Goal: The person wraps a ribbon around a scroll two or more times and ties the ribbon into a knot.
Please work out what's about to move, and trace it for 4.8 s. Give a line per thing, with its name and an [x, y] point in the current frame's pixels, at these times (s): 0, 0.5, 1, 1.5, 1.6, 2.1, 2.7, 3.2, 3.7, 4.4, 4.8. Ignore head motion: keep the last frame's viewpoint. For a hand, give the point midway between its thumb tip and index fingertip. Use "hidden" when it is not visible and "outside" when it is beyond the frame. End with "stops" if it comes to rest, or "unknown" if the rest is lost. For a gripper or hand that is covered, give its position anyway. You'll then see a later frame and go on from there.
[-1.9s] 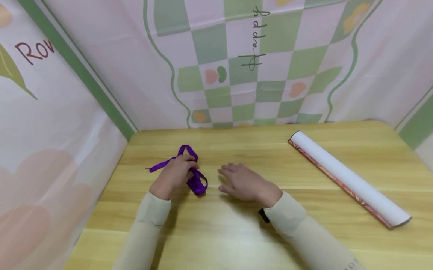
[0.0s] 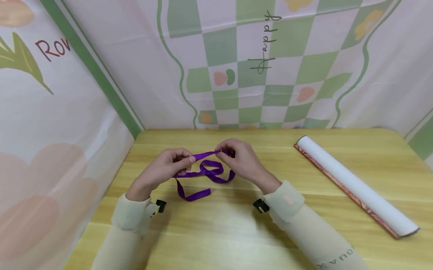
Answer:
purple satin ribbon: [205, 170] [200, 171] [200, 170] [205, 169] [205, 169] [202, 158] [196, 144] [199, 142] [208, 147] [240, 165] [263, 180]
left hand: [203, 161] [216, 157] [216, 145] [206, 138] [205, 138] [196, 132] [164, 126] [148, 124] [145, 118] [161, 125] [183, 144]
right hand: [225, 153] [213, 176] [207, 169] [211, 175] [213, 175] [220, 169] [251, 159] [277, 166] [298, 176] [346, 208] [379, 218]

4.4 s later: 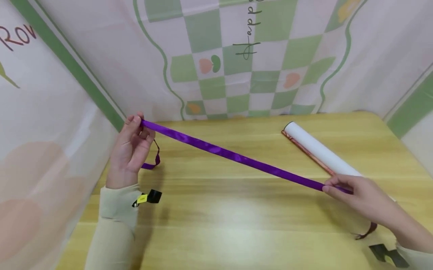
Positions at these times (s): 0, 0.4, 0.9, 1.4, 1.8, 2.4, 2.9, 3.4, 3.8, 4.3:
purple satin ribbon: [229, 154] [252, 168] [268, 177] [265, 189] [262, 189] [253, 189] [237, 188] [243, 190] [255, 190] [260, 190]
left hand: [145, 118] [169, 137] [176, 163] [180, 177] [179, 180] [231, 189] [238, 186] [237, 189] [232, 192] [232, 192]
right hand: [333, 190] [363, 197] [392, 191] [391, 188] [374, 177] [269, 188] [246, 191] [258, 189] [286, 188] [338, 185]

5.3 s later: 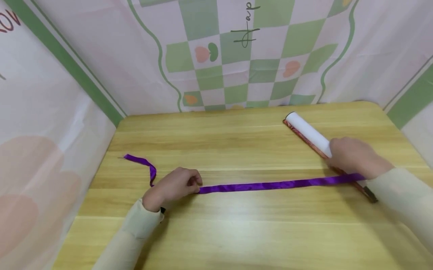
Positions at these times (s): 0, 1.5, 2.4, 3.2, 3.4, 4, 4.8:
purple satin ribbon: [260, 186] [262, 178] [264, 176] [260, 177] [260, 176] [244, 174] [229, 175]
white rolled scroll with red edge: [332, 153] [336, 130] [365, 101] [297, 157] [290, 160] [260, 171] [243, 176]
left hand: [209, 188] [213, 182] [213, 181] [213, 181] [214, 180] [222, 175] [235, 169]
right hand: [342, 160] [347, 138] [378, 109] [303, 159] [295, 162] [266, 169] [249, 171]

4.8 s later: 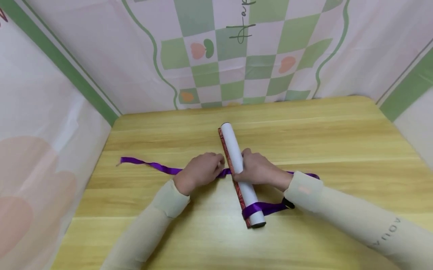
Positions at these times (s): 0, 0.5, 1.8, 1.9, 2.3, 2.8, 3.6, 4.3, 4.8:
purple satin ribbon: [227, 172] [258, 172] [258, 172] [258, 172] [255, 172] [256, 169] [257, 172] [253, 168] [259, 167]
left hand: [233, 166] [250, 165] [250, 165] [248, 165] [215, 171] [192, 181] [156, 199] [152, 176] [254, 131]
right hand: [247, 168] [264, 207] unknown

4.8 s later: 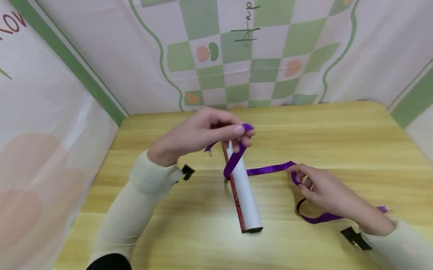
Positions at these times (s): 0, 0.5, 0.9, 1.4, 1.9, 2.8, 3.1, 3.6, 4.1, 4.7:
purple satin ribbon: [260, 171] [268, 170] [278, 170] [299, 164] [262, 147] [237, 167] [237, 167] [237, 167] [236, 167] [241, 167]
left hand: [255, 136] [299, 122] [300, 157] [311, 165] [273, 135] [153, 108] [151, 126] [164, 145] [232, 165] [243, 166]
right hand: [302, 179] [302, 186] [310, 179] [322, 168] [317, 171] [298, 187] [276, 166] [259, 159] [256, 163] [259, 166]

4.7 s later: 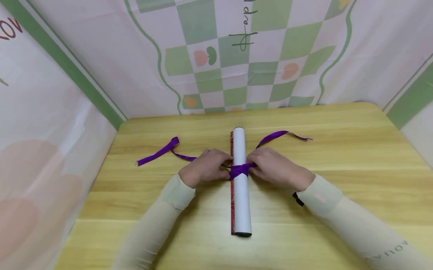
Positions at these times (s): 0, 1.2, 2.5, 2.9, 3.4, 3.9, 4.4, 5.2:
purple satin ribbon: [239, 170] [237, 168] [238, 170] [237, 170] [242, 167] [240, 167] [241, 162] [244, 161]
left hand: [242, 169] [234, 163] [229, 160] [223, 158] [232, 151] [243, 161] [245, 158] [251, 161]
right hand: [258, 168] [257, 168] [298, 133] [320, 124] [264, 155] [255, 168] [253, 161] [254, 158]

